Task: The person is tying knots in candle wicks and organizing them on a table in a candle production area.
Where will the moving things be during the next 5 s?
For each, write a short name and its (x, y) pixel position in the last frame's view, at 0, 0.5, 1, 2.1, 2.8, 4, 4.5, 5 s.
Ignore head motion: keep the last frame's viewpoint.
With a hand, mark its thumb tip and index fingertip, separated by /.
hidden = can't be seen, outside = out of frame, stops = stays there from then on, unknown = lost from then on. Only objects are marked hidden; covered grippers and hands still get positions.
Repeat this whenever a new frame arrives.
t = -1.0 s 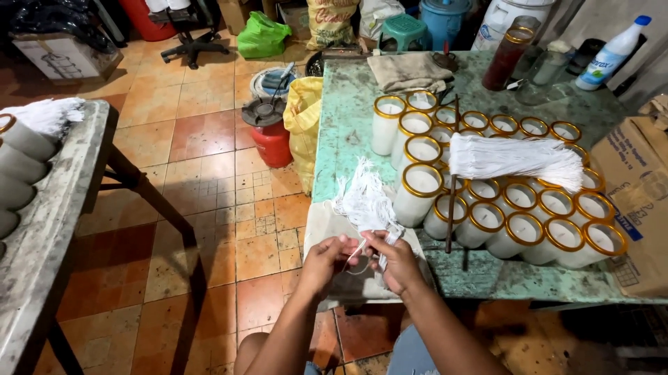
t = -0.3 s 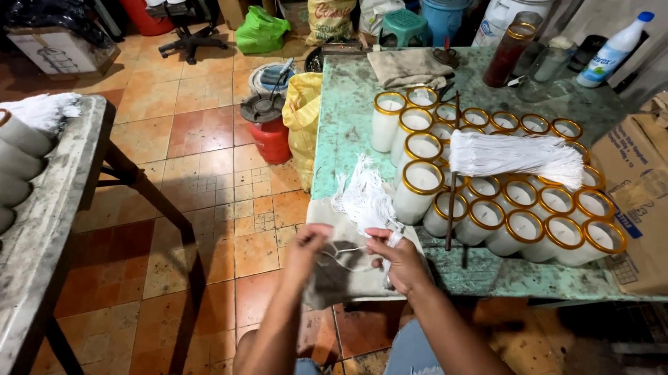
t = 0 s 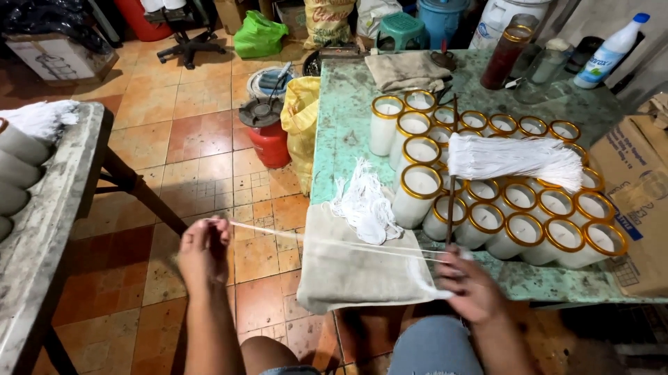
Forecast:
small bunch of white wicks: (436, 286) (608, 312) (430, 283) (464, 277) (462, 279) (381, 247) (368, 276) (386, 238)
left hand: (211, 219)/(212, 223) (311, 160)/(313, 163) (398, 248)/(411, 249) (308, 257)/(311, 257) (331, 272)/(332, 267) (359, 245)/(360, 238) (372, 253)/(371, 248) (354, 238)/(352, 236)
right hand: (451, 261)/(451, 253) (651, 292)/outside (407, 291)/(405, 287) (448, 263)/(451, 269) (449, 263)/(447, 268) (363, 243)/(354, 238) (357, 248)/(350, 246) (361, 233)/(360, 233)

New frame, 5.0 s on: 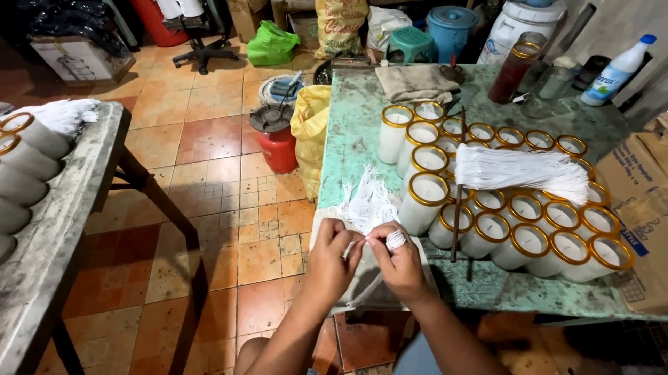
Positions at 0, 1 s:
small bunch of white wicks: (394, 243) (377, 259)
right hand: (370, 236)/(368, 237) (362, 268)/(370, 257)

